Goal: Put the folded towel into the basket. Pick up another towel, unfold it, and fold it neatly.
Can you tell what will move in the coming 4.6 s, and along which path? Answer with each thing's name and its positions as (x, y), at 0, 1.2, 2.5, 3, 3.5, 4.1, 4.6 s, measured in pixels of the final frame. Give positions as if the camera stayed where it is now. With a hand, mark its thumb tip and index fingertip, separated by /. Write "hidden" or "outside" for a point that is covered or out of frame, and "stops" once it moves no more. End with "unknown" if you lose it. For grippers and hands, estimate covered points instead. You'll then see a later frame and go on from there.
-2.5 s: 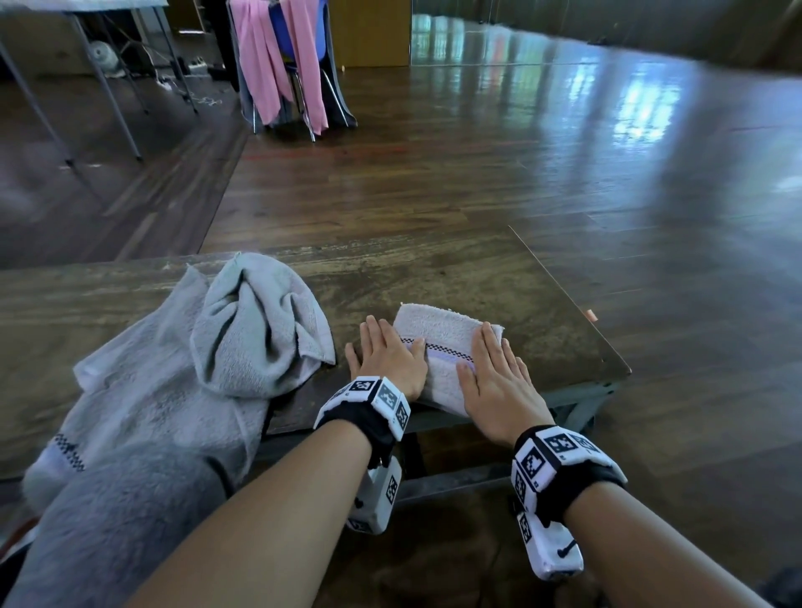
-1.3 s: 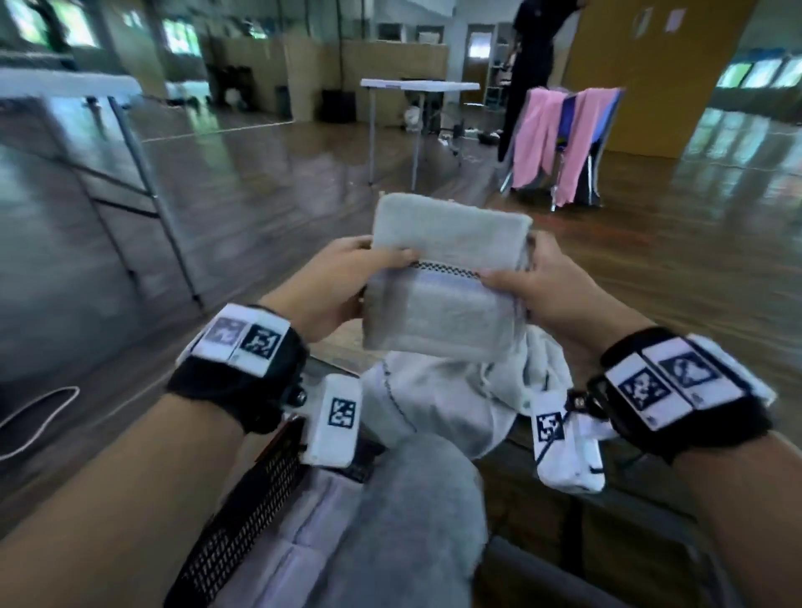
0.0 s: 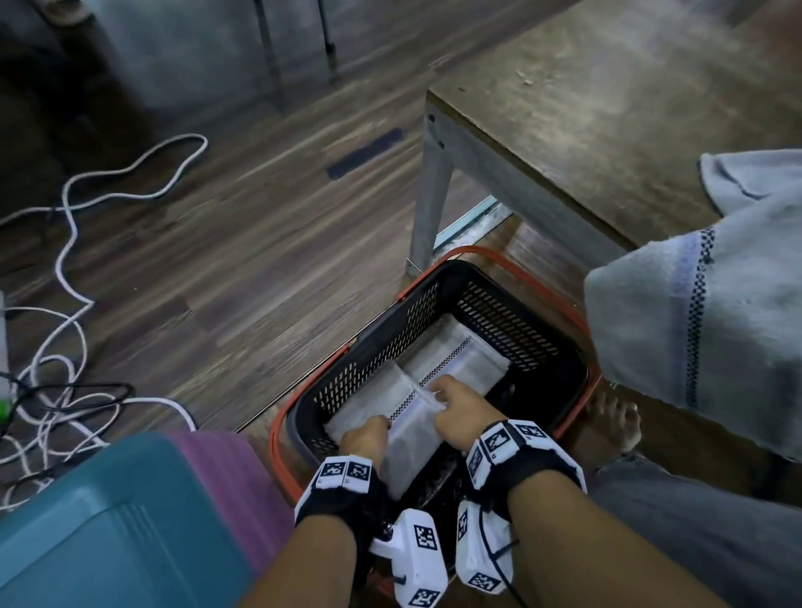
light grey towel with checkered stripe: (708, 313) (708, 313) outside hidden hidden hidden hidden
left hand: (391, 420)/(377, 439) (691, 265)/(695, 297) unknown
right hand: (443, 416)/(429, 391) outside unknown

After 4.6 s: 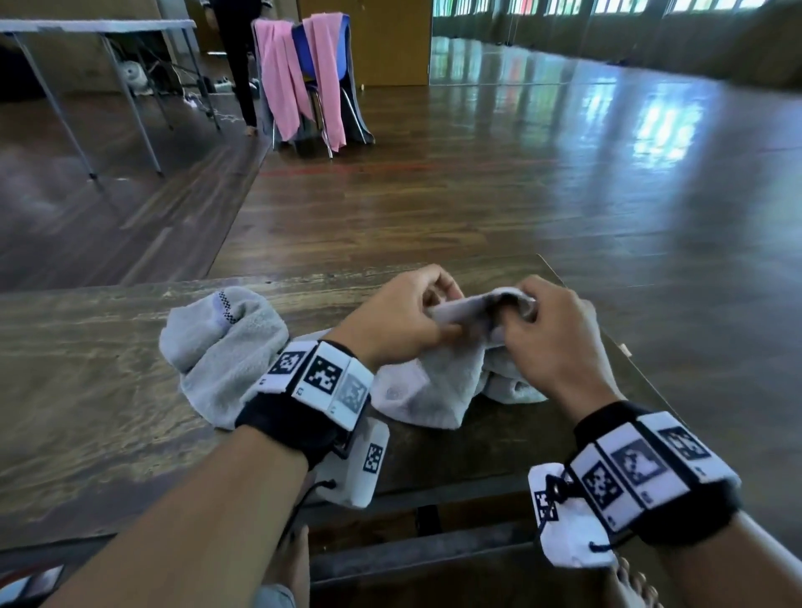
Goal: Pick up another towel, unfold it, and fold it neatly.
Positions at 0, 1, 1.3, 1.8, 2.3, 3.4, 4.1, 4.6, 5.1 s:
light grey towel with checkered stripe: (454, 357) (512, 368) (460, 378) (484, 348) (476, 380) (435, 214) (457, 292) (469, 370) (467, 366)
left hand: (473, 331)/(457, 313) (422, 349)/(416, 366) (366, 368)/(361, 381) (385, 293)/(368, 316) (473, 392)/(465, 395) (337, 177)/(346, 180) (376, 312)/(367, 314) (364, 370)/(343, 398) (380, 387)/(356, 397)
right hand: (507, 305)/(516, 320) (581, 345)/(596, 381) (504, 381)/(524, 410) (604, 288)/(597, 297) (487, 376)/(496, 384) (562, 194)/(561, 191) (605, 284)/(593, 285) (602, 383)/(604, 398) (556, 393)/(557, 407)

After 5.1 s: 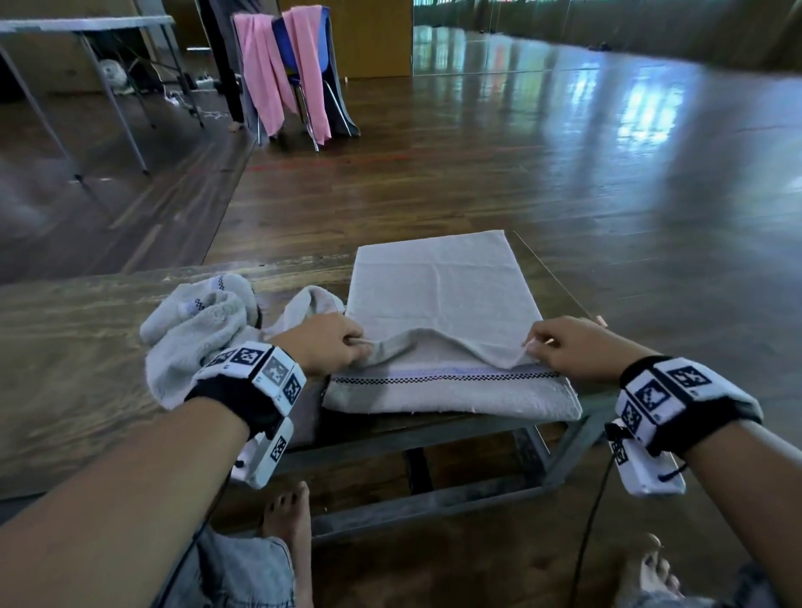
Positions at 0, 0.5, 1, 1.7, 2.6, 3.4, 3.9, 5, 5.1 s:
light grey towel with checkered stripe: (445, 326) (453, 337) (451, 366) (446, 368) (441, 352) (450, 346) (446, 350) (454, 349) (454, 350)
left hand: (368, 347)/(347, 357) (369, 304)/(347, 323) (373, 339)/(354, 355) (361, 328)/(351, 341) (368, 300)/(366, 305) (356, 297)/(353, 302) (355, 299)/(353, 291) (356, 287)/(363, 299) (357, 293)/(362, 297)
right hand: (525, 346)/(526, 358) (555, 284)/(555, 298) (542, 323)/(545, 340) (544, 311)/(551, 326) (495, 292)/(501, 294) (531, 287)/(533, 282) (526, 289)/(524, 273) (553, 284)/(550, 279) (552, 282)/(550, 277)

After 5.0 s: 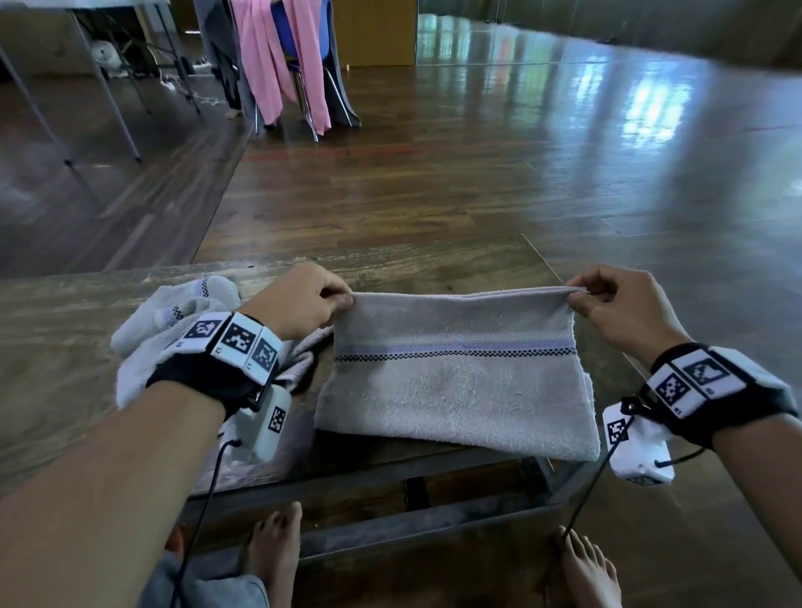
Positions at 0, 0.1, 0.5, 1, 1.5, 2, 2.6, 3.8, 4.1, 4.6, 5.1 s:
light grey towel with checkered stripe: (457, 370) (458, 370) (458, 374) (474, 168) (456, 349) (466, 364) (455, 378) (454, 328) (450, 330) (446, 333) (441, 344)
left hand: (351, 299)/(358, 313) (352, 306)/(357, 310) (349, 309)/(349, 314) (310, 123)/(303, 106) (338, 382)/(332, 380) (367, 313)/(362, 314) (354, 336)/(348, 339) (344, 349)/(349, 331) (355, 343)/(324, 353) (357, 342)/(326, 351) (360, 346)/(338, 346)
right hand: (568, 299)/(566, 294) (567, 296)/(565, 291) (560, 304)/(561, 301) (659, 139)/(677, 133) (587, 377)/(589, 375) (560, 323)/(563, 331) (545, 346)/(550, 340) (560, 380)/(563, 354) (547, 368)/(546, 358) (524, 371)/(503, 339) (488, 398)/(454, 372)

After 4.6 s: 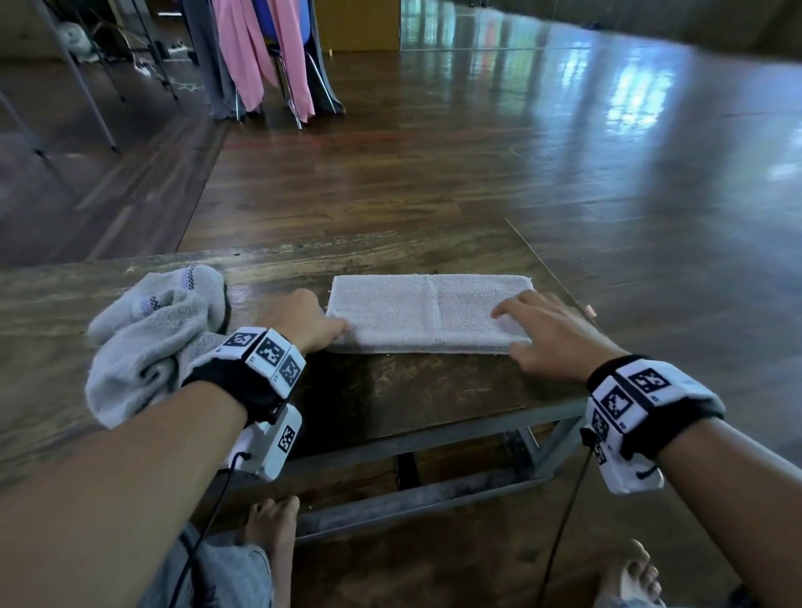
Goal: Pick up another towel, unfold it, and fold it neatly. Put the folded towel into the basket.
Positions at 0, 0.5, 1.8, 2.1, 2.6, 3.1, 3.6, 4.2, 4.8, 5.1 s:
light grey towel with checkered stripe: (432, 313) (428, 325) (479, 321) (469, 346) (467, 345) (465, 344) (454, 318) (120, 277) outside outside
left hand: (346, 325)/(315, 335) (349, 328)/(327, 329) (474, 344)/(467, 329) (460, 335)/(457, 314) (455, 346)/(444, 305) (433, 314)/(403, 310) (452, 292)/(442, 275) outside outside outside
right hand: (509, 349)/(488, 318) (474, 375)/(441, 351) (480, 331)/(481, 302) (466, 330)/(461, 308) (480, 334)/(500, 302) (489, 333)/(508, 302) (471, 273)/(515, 261) (217, 232)/(289, 122) outside outside

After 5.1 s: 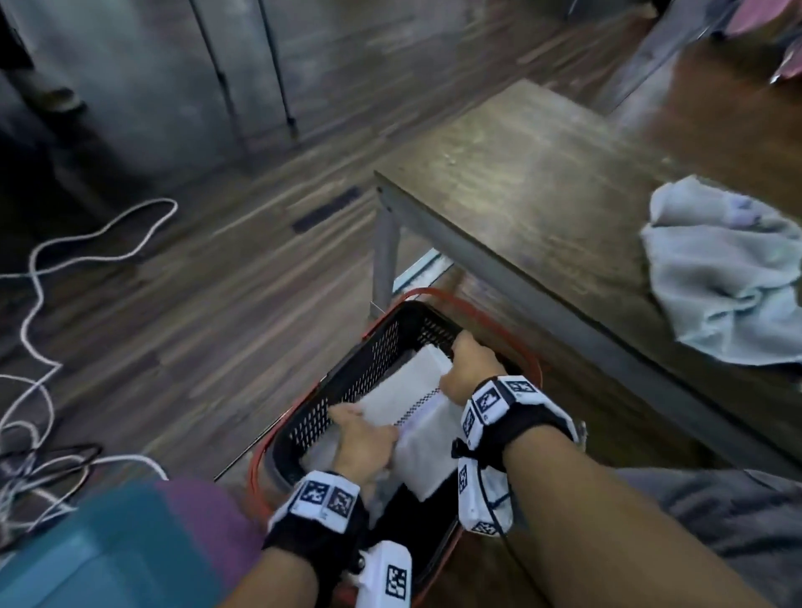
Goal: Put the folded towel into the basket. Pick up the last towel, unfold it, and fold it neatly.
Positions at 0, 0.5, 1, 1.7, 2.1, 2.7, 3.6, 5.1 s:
light grey towel with checkered stripe: (414, 414) (412, 384) (441, 394) hidden hidden hidden hidden hidden
light grey towel with checkered stripe: (727, 270) (727, 270) (727, 270) (744, 274) outside outside outside outside
left hand: (396, 432)/(365, 409) (380, 419)/(383, 404) (424, 353)/(426, 366) (717, 311)/(681, 284) outside outside outside outside
right hand: (446, 376)/(462, 343) (451, 381)/(446, 354) (429, 316)/(432, 334) outside outside outside outside outside

